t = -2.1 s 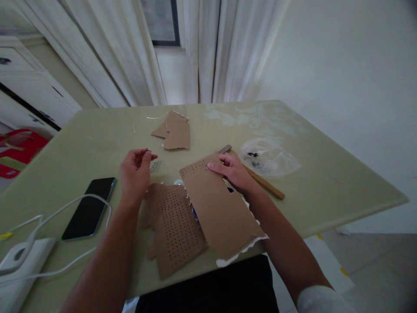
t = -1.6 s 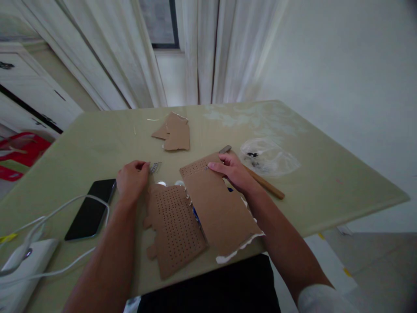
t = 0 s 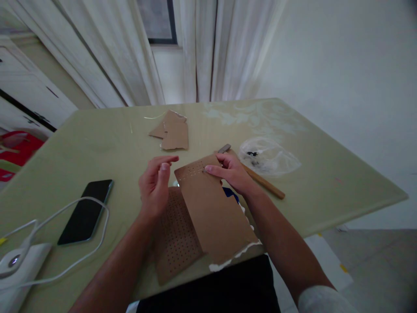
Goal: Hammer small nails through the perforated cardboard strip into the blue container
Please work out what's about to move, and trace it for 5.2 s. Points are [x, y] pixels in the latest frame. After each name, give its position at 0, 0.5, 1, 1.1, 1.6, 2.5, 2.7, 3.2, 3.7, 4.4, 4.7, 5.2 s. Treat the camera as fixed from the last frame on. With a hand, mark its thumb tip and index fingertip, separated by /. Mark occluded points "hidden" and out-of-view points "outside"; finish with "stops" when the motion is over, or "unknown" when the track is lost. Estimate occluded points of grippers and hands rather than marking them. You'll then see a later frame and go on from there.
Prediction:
long torn cardboard strip with a perforated end: [215, 211] [221, 222] [221, 223] [221, 223] [216, 210] [217, 217] [217, 219] [216, 216] stops
small metal nail: hidden [201, 177] [195, 178] [192, 178] [138, 165] hidden hidden hidden hidden hidden hidden hidden
left hand: [172, 164]/[180, 160] [201, 180]/[201, 177] [191, 178]/[191, 178] [183, 174]/[183, 173] [136, 164]/[135, 166] [196, 187]/[195, 178] [197, 188]/[194, 181] [197, 184]/[193, 184] [196, 183]/[194, 177] [198, 185]/[195, 184] stops
right hand: [204, 169]/[204, 169] [200, 174]/[202, 173] [198, 175]/[199, 176] [198, 174]/[200, 176] [205, 166]/[205, 168] [206, 172]/[201, 170] [205, 172]/[200, 170] [202, 174]/[198, 173] [205, 170]/[202, 166] [201, 176]/[198, 172] stops

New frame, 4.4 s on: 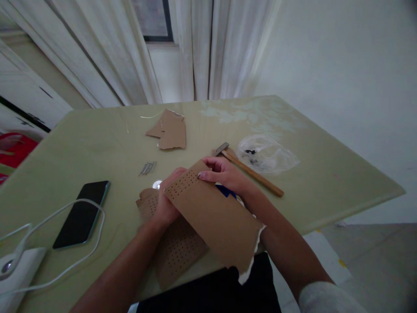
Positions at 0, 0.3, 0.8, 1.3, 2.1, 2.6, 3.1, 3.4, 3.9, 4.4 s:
long torn cardboard strip with a perforated end: [216, 217] [216, 216] [215, 214] [215, 214] [215, 215] [215, 215] [215, 215] [215, 215] [215, 215] [214, 203]
left hand: [196, 185]/[192, 184] [196, 185]/[193, 183] [198, 185]/[194, 184] [198, 186]/[193, 183] [201, 188]/[195, 183] [200, 189]/[195, 183] [200, 188]/[194, 185] [200, 188]/[195, 184] [200, 188]/[195, 183] [160, 160]/[170, 159]
right hand: [198, 176]/[195, 171] [198, 174]/[196, 171] [198, 174]/[196, 169] [199, 175]/[194, 169] [199, 175]/[195, 170] [199, 175]/[195, 170] [199, 175]/[194, 170] [199, 175]/[195, 170] [199, 176]/[194, 169] [201, 165]/[199, 161]

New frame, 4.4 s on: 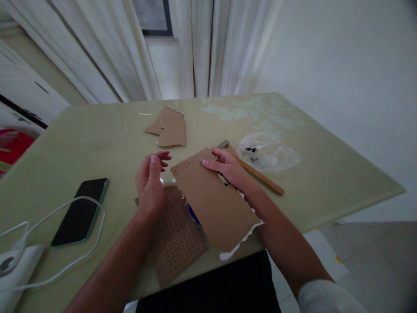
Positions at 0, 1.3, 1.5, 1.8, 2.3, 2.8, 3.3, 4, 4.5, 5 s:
long torn cardboard strip with a perforated end: [214, 202] [220, 207] [215, 205] [216, 202] [222, 199] [228, 210] [224, 230] [225, 234] stops
small metal nail: hidden [183, 167] [153, 151] [138, 155] [137, 162] [139, 162] hidden hidden hidden hidden
left hand: [159, 157]/[170, 156] [180, 171]/[183, 157] [152, 154]/[150, 149] [140, 157]/[138, 153] [137, 163]/[137, 161] [137, 161]/[138, 158] [188, 168]/[199, 163] [190, 169]/[196, 160] [150, 157]/[147, 148] [138, 162]/[136, 162]
right hand: [201, 163]/[199, 159] [199, 168]/[196, 165] [201, 165]/[198, 162] [204, 162]/[201, 158] [210, 155]/[208, 153] [222, 160]/[223, 150] [226, 181]/[229, 168] [241, 156]/[242, 155] [233, 147]/[233, 149] [231, 150]/[233, 152]

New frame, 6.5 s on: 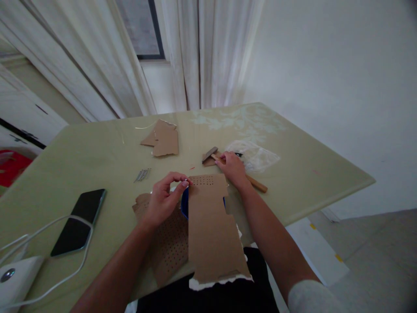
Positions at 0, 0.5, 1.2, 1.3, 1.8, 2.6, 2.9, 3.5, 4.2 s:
wooden-handled hammer: [222, 163] [222, 163] [222, 163] [222, 163] [225, 163] [187, 181] [188, 177] [188, 190] [190, 199]
left hand: [186, 181]/[186, 183] [186, 181]/[188, 183] [186, 181]/[188, 182] [186, 181]/[188, 182] [188, 182]/[189, 182] [188, 182]/[190, 183] [188, 183]/[191, 183] [190, 184]/[192, 185] [194, 193]/[192, 180]
right hand: [217, 161]/[220, 160] [217, 161]/[220, 160] [217, 162]/[220, 160] [217, 161]/[220, 160] [220, 160]/[223, 159] [202, 172]/[212, 180] [201, 169]/[212, 178] [201, 176]/[213, 185] [201, 182]/[211, 191]

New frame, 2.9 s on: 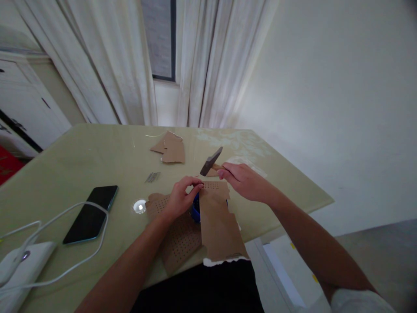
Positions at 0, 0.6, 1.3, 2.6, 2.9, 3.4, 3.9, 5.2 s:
wooden-handled hammer: [225, 170] [222, 179] [219, 186] [280, 182] [284, 184] [279, 173] [279, 175] [257, 157]
small metal nail: hidden hidden hidden hidden hidden hidden [155, 176] [198, 181]
left hand: [200, 185]/[201, 186] [201, 186]/[202, 188] [204, 194]/[203, 184] [197, 185]/[198, 177] [162, 175]/[157, 172] [155, 176]/[151, 177] [154, 176]/[153, 178] [195, 180]/[194, 180]
right hand: [216, 173]/[222, 181] [215, 179]/[221, 187] [214, 184]/[219, 193] [284, 175]/[273, 182] [292, 177]/[277, 182] [287, 165]/[274, 169] [287, 166]/[273, 170] [261, 153]/[251, 159]

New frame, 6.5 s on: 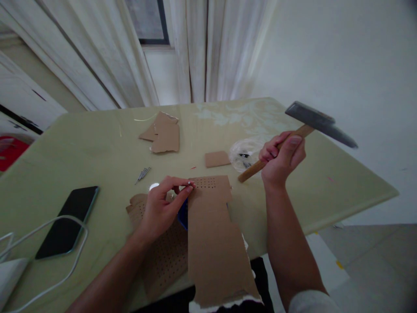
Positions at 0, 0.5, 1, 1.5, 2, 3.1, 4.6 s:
wooden-handled hammer: [291, 141] [291, 141] [291, 142] [290, 142] [245, 170] [228, 174] [223, 183]
left hand: [188, 187]/[191, 186] [189, 187]/[190, 186] [189, 187]/[191, 186] [189, 187]/[191, 186] [190, 188]/[193, 186] [190, 189]/[195, 187] [198, 199]/[194, 183]
right hand: [301, 133]/[280, 144] [301, 133]/[280, 144] [301, 132]/[280, 144] [298, 134]/[278, 145] [229, 168]/[244, 180] [209, 175]/[230, 190] [208, 186]/[222, 195]

